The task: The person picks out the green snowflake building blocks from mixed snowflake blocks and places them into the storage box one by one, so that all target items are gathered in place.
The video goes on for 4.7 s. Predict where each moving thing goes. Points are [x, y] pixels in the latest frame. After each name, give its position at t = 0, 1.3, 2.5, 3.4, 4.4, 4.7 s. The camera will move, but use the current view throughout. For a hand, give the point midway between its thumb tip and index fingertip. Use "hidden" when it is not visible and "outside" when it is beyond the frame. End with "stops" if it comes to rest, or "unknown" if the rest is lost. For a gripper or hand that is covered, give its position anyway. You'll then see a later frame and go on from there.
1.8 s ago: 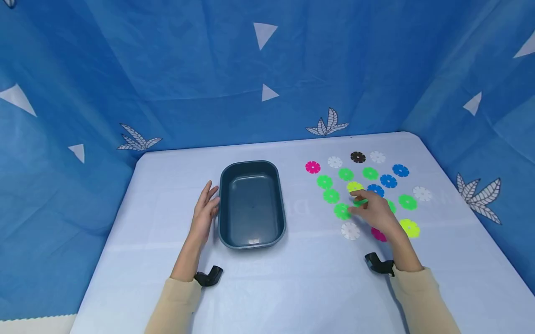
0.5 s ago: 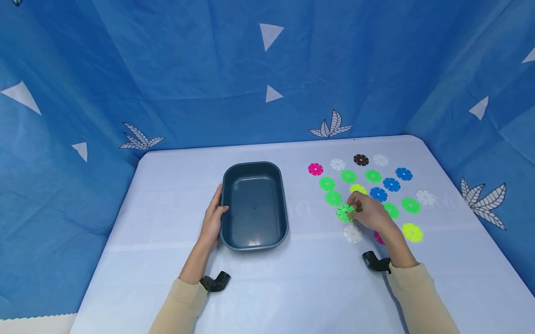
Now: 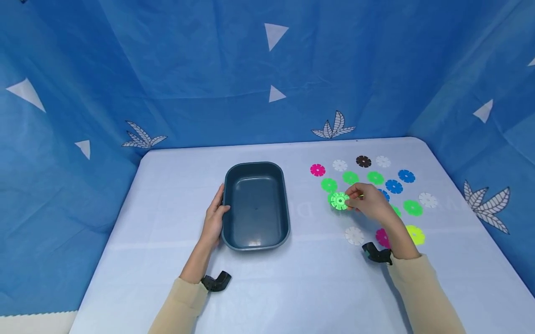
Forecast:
green snowflake block: [339, 200] [247, 187] stops
right hand: [346, 199] [252, 184] [265, 182] [340, 196] stops

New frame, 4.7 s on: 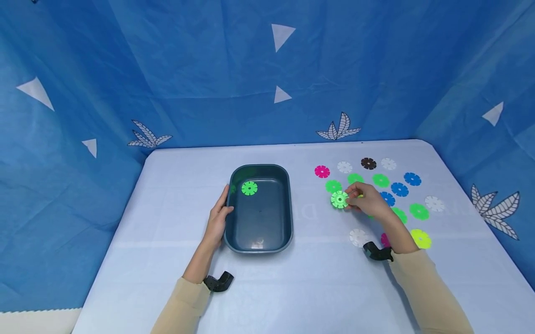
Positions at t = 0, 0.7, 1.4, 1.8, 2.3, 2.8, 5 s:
green snowflake block: [339, 199] [279, 184] [251, 198] [250, 202] stops
right hand: [346, 197] [284, 181] [255, 197] [252, 200] [251, 201] [251, 200] [338, 188]

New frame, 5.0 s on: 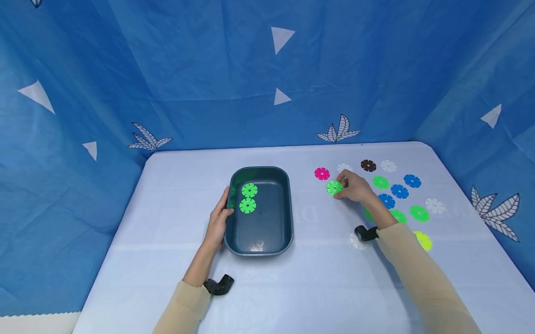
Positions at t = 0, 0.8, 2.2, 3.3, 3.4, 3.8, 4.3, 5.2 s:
green snowflake block: [334, 187] [323, 184] [247, 219] stops
right hand: [337, 190] [330, 182] [250, 218] [251, 220] [251, 220] [254, 207] [328, 183] [359, 179]

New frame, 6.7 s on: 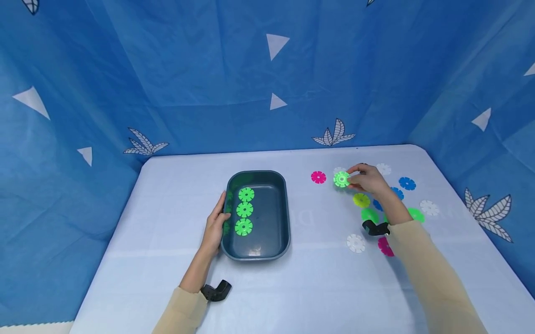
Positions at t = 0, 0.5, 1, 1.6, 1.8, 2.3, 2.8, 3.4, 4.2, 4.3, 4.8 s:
green snowflake block: [341, 179] [313, 184] [265, 206] [246, 241] [246, 245] stops
right hand: [349, 176] [319, 181] [270, 203] [248, 239] [248, 244] [247, 243] [250, 231] [338, 206] [373, 213] stops

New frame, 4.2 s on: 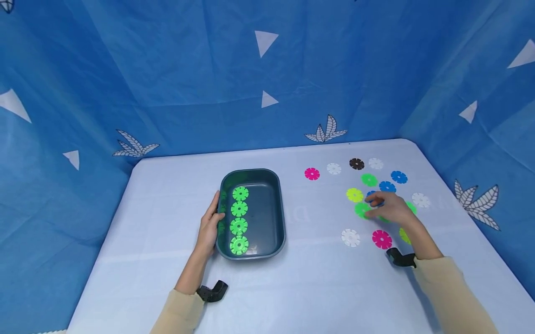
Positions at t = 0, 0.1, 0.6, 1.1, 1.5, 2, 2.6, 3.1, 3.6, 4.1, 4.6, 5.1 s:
green snowflake block: [364, 210] [364, 210] [364, 210] [357, 207] [326, 203] [279, 201] [257, 230] [258, 238] [258, 240] stops
right hand: [367, 208] [366, 209] [367, 210] [362, 204] [332, 199] [284, 197] [258, 225] [258, 233] [258, 236] [258, 237] [266, 216] [338, 186]

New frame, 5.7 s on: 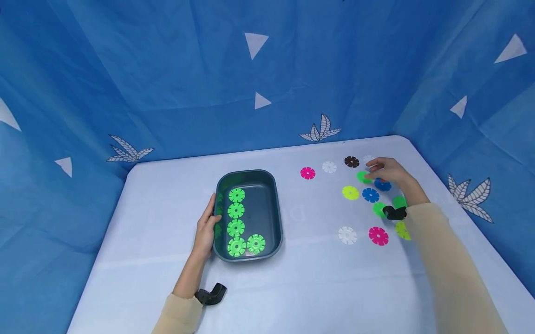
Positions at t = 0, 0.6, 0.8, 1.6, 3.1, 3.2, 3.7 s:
green snowflake block: [364, 176] [363, 176] [364, 174] [326, 182] [253, 223] stops
right hand: [368, 171] [367, 176] [368, 175] [332, 177] [253, 220] stops

